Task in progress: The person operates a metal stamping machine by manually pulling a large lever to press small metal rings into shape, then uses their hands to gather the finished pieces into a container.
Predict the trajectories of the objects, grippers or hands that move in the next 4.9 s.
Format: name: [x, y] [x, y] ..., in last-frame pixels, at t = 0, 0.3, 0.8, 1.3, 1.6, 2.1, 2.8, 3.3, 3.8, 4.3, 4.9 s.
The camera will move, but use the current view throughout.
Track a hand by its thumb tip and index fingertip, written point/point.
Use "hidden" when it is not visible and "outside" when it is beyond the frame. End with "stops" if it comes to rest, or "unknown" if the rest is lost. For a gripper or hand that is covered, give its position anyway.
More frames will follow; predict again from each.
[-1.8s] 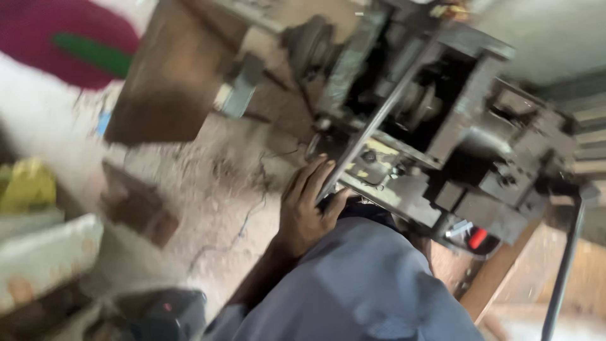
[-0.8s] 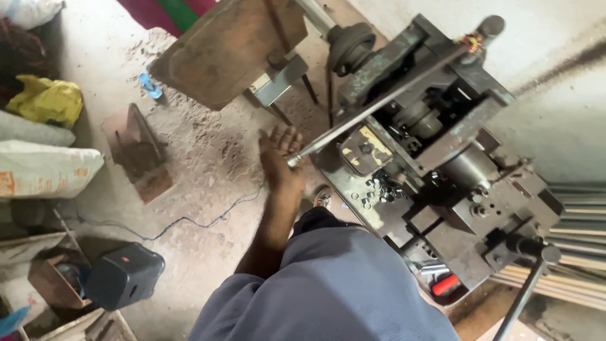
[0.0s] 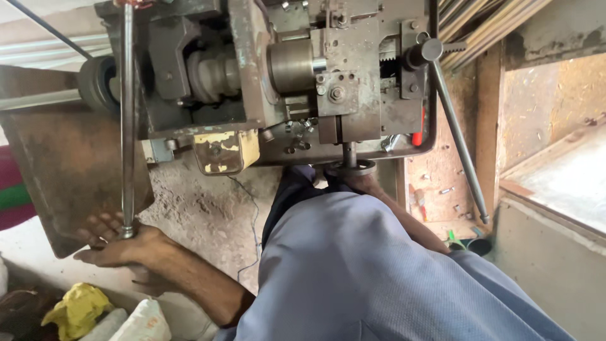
long steel lever: [128, 116] [127, 126] [118, 152] [119, 153] [123, 149] [130, 136] [136, 119] [136, 115] [136, 114] [139, 114] [149, 117]
round metal handwheel: [349, 169] [352, 166] [367, 160] [370, 155] [371, 157] [373, 162] [375, 165] [372, 168] [371, 170] stops
left hand: [75, 257]/[80, 227] [73, 270]/[78, 238] [65, 322]/[77, 285] [71, 320]/[84, 289] [69, 290]/[92, 278] [78, 258]/[93, 255] [69, 236]/[86, 234] [64, 231]/[76, 228] [63, 232]/[75, 227] [62, 229]/[85, 232] [98, 234]/[94, 224]
right hand: [337, 168]/[343, 159] [338, 167]/[343, 157] [341, 160]/[347, 150] [344, 177]/[347, 165] [368, 160]/[367, 156] [365, 164]/[364, 166] [416, 157]/[390, 174] [414, 157]/[390, 179] [390, 171]/[375, 188] [362, 196]/[360, 197] [341, 180]/[345, 177]

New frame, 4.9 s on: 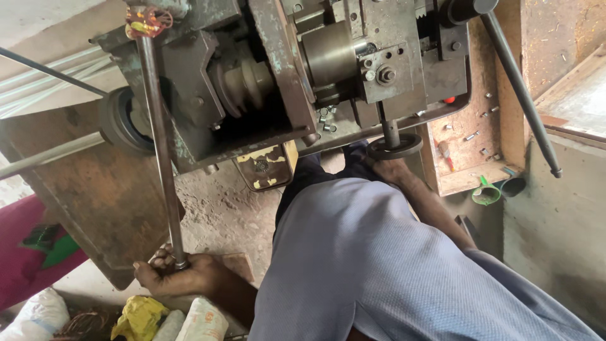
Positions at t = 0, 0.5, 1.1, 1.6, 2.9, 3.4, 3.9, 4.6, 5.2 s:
long steel lever: [162, 144] [152, 143] [153, 146] [154, 146] [150, 141] [152, 141] [153, 140] [151, 138] [157, 141]
left hand: [146, 269]/[141, 261] [114, 271]/[126, 264] [115, 271]/[127, 268] [117, 271]/[128, 268] [146, 267]/[111, 268] [114, 270]/[128, 270] [116, 268]/[128, 268] [118, 269]/[133, 266] [139, 269]/[131, 259]
right hand: [365, 159]/[369, 154] [409, 155]/[403, 158] [439, 131]/[415, 149] [438, 130]/[427, 144] [371, 164]/[371, 156] [386, 159]/[384, 163] [439, 129]/[425, 141] [368, 156]/[371, 156] [389, 154]/[381, 150]

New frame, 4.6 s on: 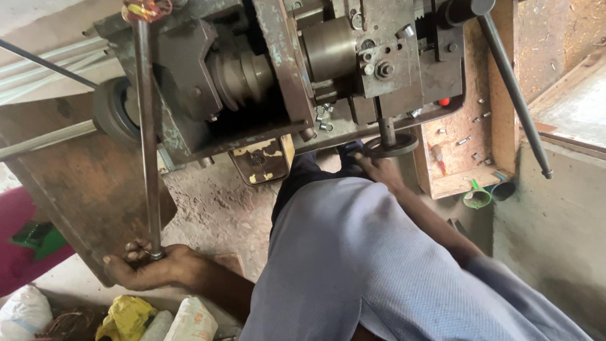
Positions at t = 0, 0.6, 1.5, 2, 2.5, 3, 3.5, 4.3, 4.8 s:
left hand: [112, 264]/[127, 261] [134, 264]/[126, 254] [110, 264]/[119, 263] [109, 263]/[120, 262] [112, 265]/[122, 262] [117, 262]/[129, 262] [110, 263]/[122, 262] [108, 262]/[115, 259] [109, 263]/[122, 263]
right hand: [365, 156]/[368, 156] [386, 155]/[379, 150] [424, 138]/[404, 150] [438, 131]/[418, 155] [368, 152]/[371, 155] [363, 162]/[366, 161] [398, 160]/[395, 157] [434, 131]/[421, 142] [432, 139]/[408, 161]

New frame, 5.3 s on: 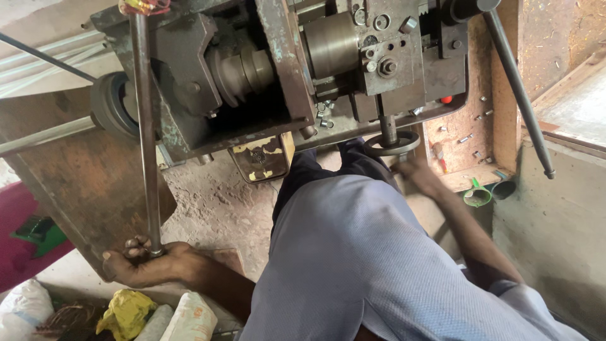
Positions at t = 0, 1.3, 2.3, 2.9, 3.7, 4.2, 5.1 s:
right hand: [398, 163]/[395, 170] [436, 130]/[417, 144] [407, 148]/[401, 155] [364, 157]/[370, 157] [434, 130]/[418, 142] [438, 128]/[415, 153] [377, 151]/[379, 145]

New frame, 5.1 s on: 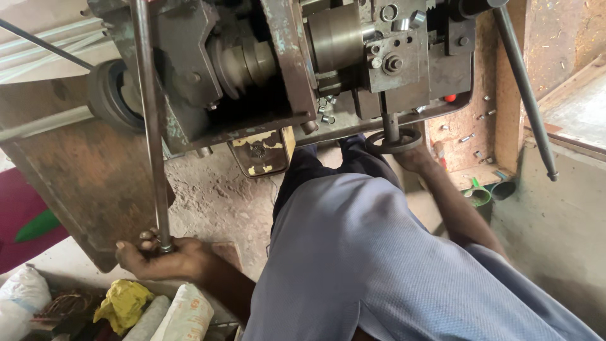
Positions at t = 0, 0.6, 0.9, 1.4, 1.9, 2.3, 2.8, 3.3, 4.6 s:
left hand: [118, 249]/[126, 250] [103, 244]/[108, 242] [104, 245]/[113, 243] [105, 247]/[113, 246] [109, 248]/[115, 244] [113, 250]/[122, 247] [99, 249]/[103, 240] [103, 248]/[106, 242] [111, 250]/[122, 248]
right hand: [380, 148]/[383, 142] [380, 152]/[380, 151] [428, 132]/[408, 145] [441, 128]/[414, 148] [373, 144]/[374, 151] [365, 153]/[369, 154] [406, 155]/[400, 154] [432, 131]/[409, 134] [387, 165]/[384, 171]

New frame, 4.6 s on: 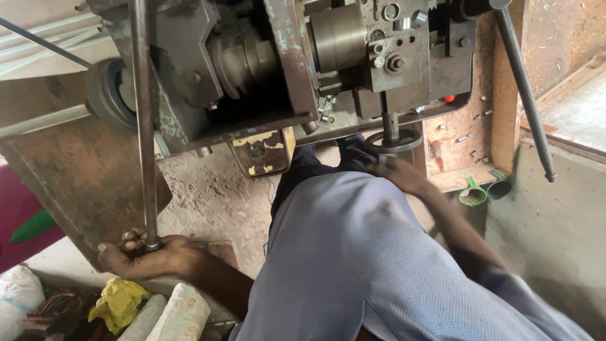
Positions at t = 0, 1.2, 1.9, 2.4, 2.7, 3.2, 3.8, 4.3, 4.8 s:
left hand: [107, 251]/[119, 249] [102, 250]/[105, 246] [108, 253]/[111, 246] [106, 251]/[113, 247] [113, 250]/[124, 249] [99, 249]/[97, 245] [99, 252]/[102, 248] [103, 254]/[108, 249] [107, 252]/[108, 247]
right hand: [386, 164]/[383, 170] [439, 131]/[415, 140] [408, 141]/[398, 149] [384, 167]/[388, 176] [392, 145]/[385, 141] [371, 157]/[374, 145] [442, 130]/[408, 140] [408, 143]/[398, 155] [385, 171]/[380, 170]

